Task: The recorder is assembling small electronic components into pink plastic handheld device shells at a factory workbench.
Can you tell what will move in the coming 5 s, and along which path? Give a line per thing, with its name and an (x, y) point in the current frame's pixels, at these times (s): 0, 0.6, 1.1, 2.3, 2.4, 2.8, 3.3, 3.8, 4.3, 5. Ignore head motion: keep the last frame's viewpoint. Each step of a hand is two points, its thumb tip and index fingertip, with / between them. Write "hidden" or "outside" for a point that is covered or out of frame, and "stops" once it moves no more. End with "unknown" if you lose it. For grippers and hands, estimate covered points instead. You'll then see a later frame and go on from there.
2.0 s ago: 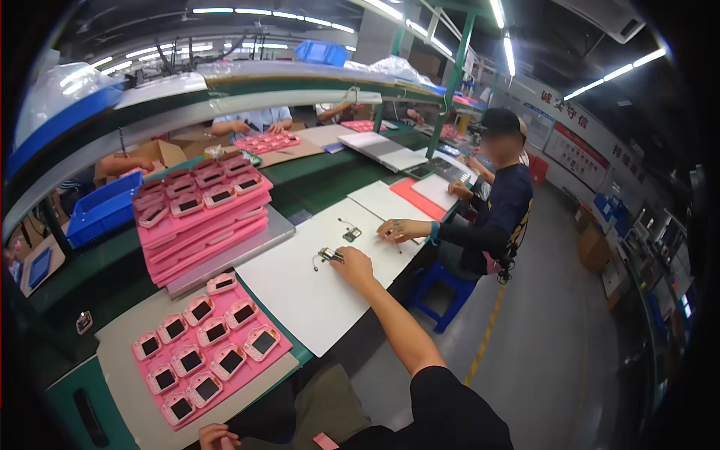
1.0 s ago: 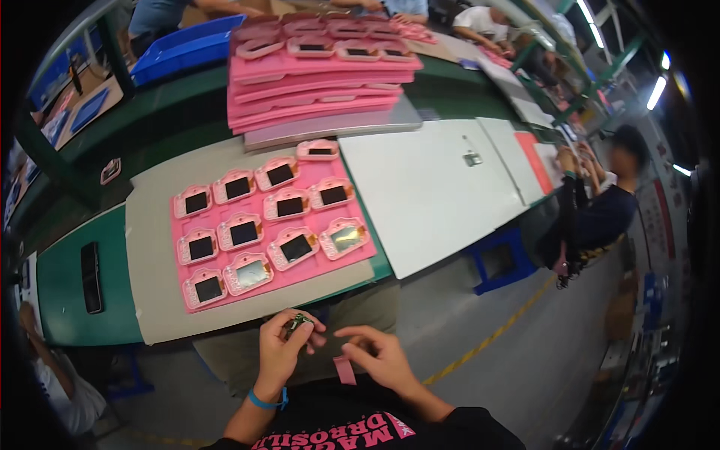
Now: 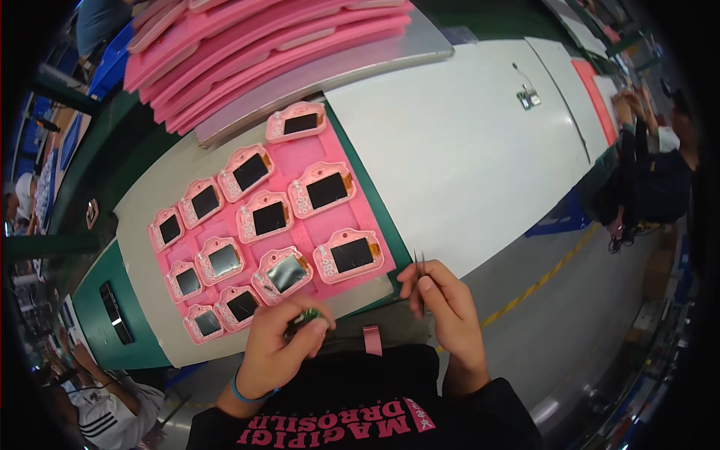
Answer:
green circuit board with battery and wire: (304, 318) (334, 245) (332, 245) (334, 269) stops
metal tweezers: (421, 268) (385, 303) (375, 289) (370, 286) (370, 285) (370, 286) (368, 282) stops
left hand: (325, 326)/(329, 322) (352, 251)/(340, 233) (349, 253)/(340, 230) (346, 275)/(351, 268) (348, 275)/(352, 268) (348, 274)/(354, 268) (349, 275)/(355, 270) (349, 276)/(355, 270) (350, 273)/(355, 267) (346, 277)/(353, 273)
right hand: (413, 282)/(402, 264) (380, 294)/(366, 300) (373, 285)/(361, 298) (375, 298)/(366, 298) (375, 298)/(366, 297) (374, 299)/(365, 299) (373, 300)/(370, 294) (378, 299)/(372, 294) (383, 297)/(375, 292) (382, 295)/(372, 293)

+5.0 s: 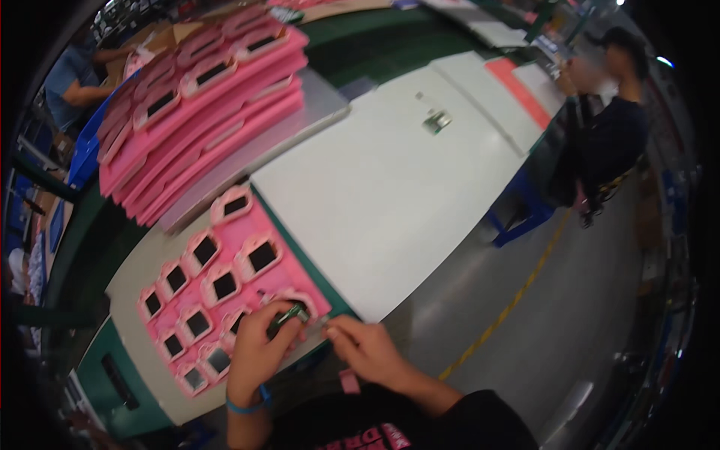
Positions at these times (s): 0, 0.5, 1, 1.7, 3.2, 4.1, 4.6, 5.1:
green circuit board with battery and wire: (287, 317) (288, 318) (288, 320) (288, 322) (267, 319) (210, 332) (131, 253) (126, 244)
pink device shell with screen: (295, 304) (298, 303) (295, 305) (291, 307) (280, 304) (219, 325) (134, 252) (127, 244)
metal tweezers: (323, 324) (324, 324) (324, 326) (322, 334) (329, 294) (342, 291) (328, 322) (367, 261)
right hand: (333, 334)/(325, 334) (332, 335)/(324, 333) (333, 338)/(324, 338) (331, 342)/(323, 341) (319, 304)/(308, 281) (329, 308)/(320, 281) (319, 333)/(317, 320) (356, 262)/(373, 267)

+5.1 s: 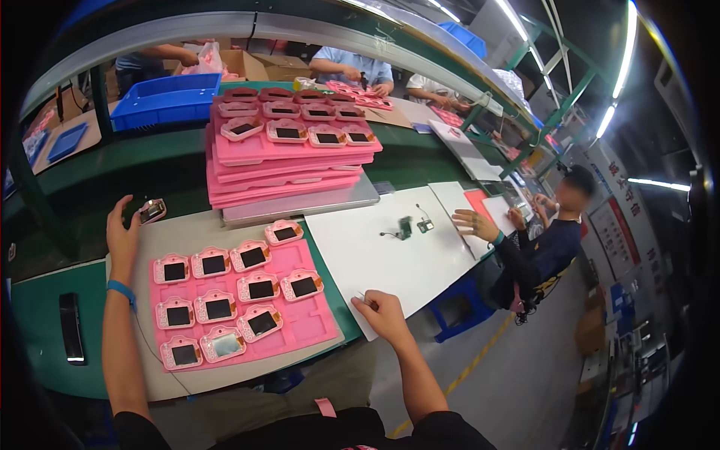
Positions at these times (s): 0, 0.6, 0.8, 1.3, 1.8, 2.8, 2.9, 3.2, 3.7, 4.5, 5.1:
green circuit board with battery and wire: (152, 209) (117, 228) stops
green circuit board with battery and wire: (404, 228) (385, 228) (345, 307) (273, 406) (260, 405) (291, 397) (290, 396) (277, 432) (234, 411) (261, 324) (250, 324)
pink device shell with screen: (152, 210) (102, 227) stops
metal tweezers: (367, 300) (367, 291) (368, 287) (291, 374) (286, 393) (306, 384) (306, 383) (309, 449) (271, 413) (309, 335) (283, 343)
left hand: (134, 219)/(131, 199) (160, 250)/(165, 241) (257, 384)/(265, 371) (286, 418)/(297, 410) (275, 437)/(283, 433) outside outside (266, 431)/(277, 422) (243, 416)/(248, 409) (270, 329)/(260, 319) (265, 329)/(258, 316)
right hand: (360, 299)/(369, 306) (382, 232)/(382, 229) (354, 288)/(346, 293) (292, 395)/(289, 396) (286, 408)/(284, 397) (296, 397)/(293, 393) (297, 397)/(294, 393) (291, 436)/(282, 433) (296, 419)/(280, 414) (313, 342)/(304, 345) (290, 350)/(284, 359)

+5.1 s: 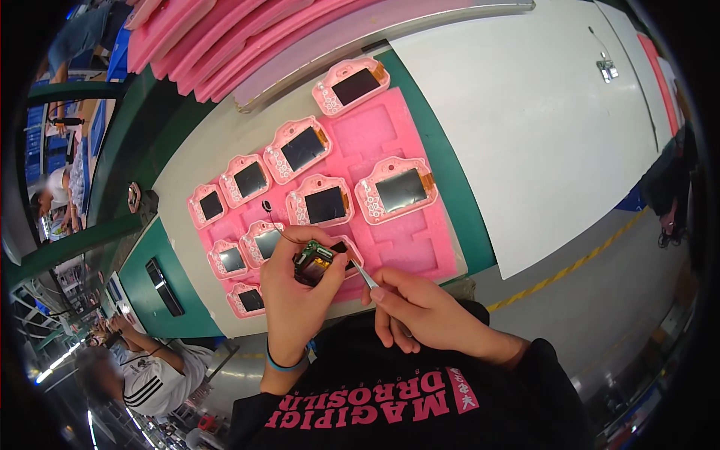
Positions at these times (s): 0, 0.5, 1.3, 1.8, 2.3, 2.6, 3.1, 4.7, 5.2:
green circuit board with battery and wire: (316, 261) (317, 261) (331, 289) (334, 286) (335, 284) (337, 285) (342, 286) stops
pink device shell with screen: (343, 254) (343, 254) (346, 269) (351, 268) (353, 268) stops
metal tweezers: (369, 279) (366, 281) (377, 295) (381, 290) (382, 290) (383, 290) (386, 286) stops
left hand: (342, 261)/(329, 245) (342, 260)/(330, 243) (347, 301)/(350, 277) (348, 294)/(355, 273) (349, 291)/(357, 274) (352, 291)/(359, 275) stops
right hand: (376, 293)/(368, 304) (372, 292)/(368, 303) (384, 307)/(376, 308) (391, 302)/(383, 293) (396, 303)/(387, 294) (399, 303)/(389, 294) (410, 297)/(398, 286) stops

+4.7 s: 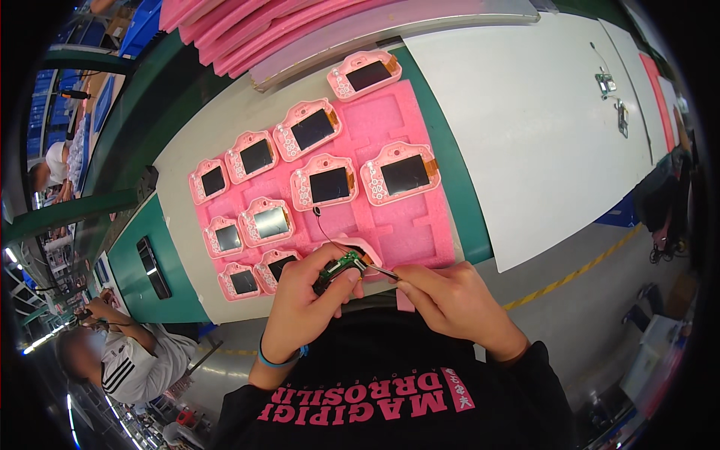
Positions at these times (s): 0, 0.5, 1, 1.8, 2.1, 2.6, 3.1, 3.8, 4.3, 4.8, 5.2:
green circuit board with battery and wire: (340, 268) (340, 266) (339, 270) hidden hidden hidden (352, 255) (362, 247) (233, 221) (177, 109) (119, 168)
pink device shell with screen: (356, 252) (356, 250) (356, 253) hidden hidden hidden (352, 249) (362, 244) (234, 221) (178, 110) (119, 169)
metal tweezers: (385, 271) (385, 270) (384, 274) hidden hidden hidden (412, 231) (425, 220) (463, 219) (444, 249) (427, 274)
left hand: (353, 274)/(360, 266) (352, 273)/(360, 264) (354, 275)/(360, 266) (395, 230)/(394, 264) (412, 194)/(415, 190) (411, 146)/(407, 134) (367, 258)/(348, 205) (380, 257)/(355, 204) (256, 223)/(223, 182) (172, 130)/(158, 117) (173, 213)/(156, 185)
right hand: (408, 286)/(397, 274) (405, 285)/(394, 273) (404, 288)/(392, 276) (454, 261)/(449, 227) (423, 175)/(426, 165) (392, 215)/(391, 180) (411, 241)/(394, 215) (414, 238)/(413, 215) (441, 224)/(437, 203) (580, 143)/(581, 150) (599, 80)/(609, 81)

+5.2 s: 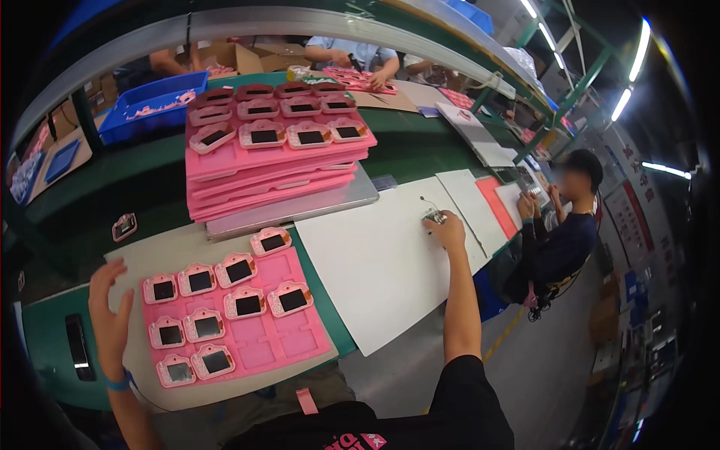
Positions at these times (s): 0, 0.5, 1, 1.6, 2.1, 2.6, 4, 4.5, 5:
green circuit board with battery and wire: (434, 217) (263, 384) (205, 388) (210, 357) (206, 355) (206, 374) (211, 376) (219, 376) (250, 374)
pink device shell with screen: (214, 361) (214, 361) (214, 361) (214, 361) (214, 361) (222, 367) (221, 367) (229, 366) (253, 359)
metal tweezers: (315, 361) (303, 381) (283, 371) (249, 379) (241, 379) (240, 386) (247, 387) (257, 391) hidden
left hand: (129, 300)/(124, 271) (260, 384)/(271, 365) (220, 386)/(225, 387) (225, 362)/(215, 352) (220, 363)/(211, 350) (217, 383)/(219, 376) (224, 385)/(222, 381) (240, 379)/(238, 375) (239, 363)/(250, 344)
right hand: (429, 219)/(439, 215) (293, 394)/(282, 344) (278, 371)/(265, 367) (253, 386)/(249, 390) (244, 385)/(243, 392) (248, 397)/(251, 396) (253, 396)/(256, 393) (265, 397)/(268, 396) (270, 383)/(252, 358)

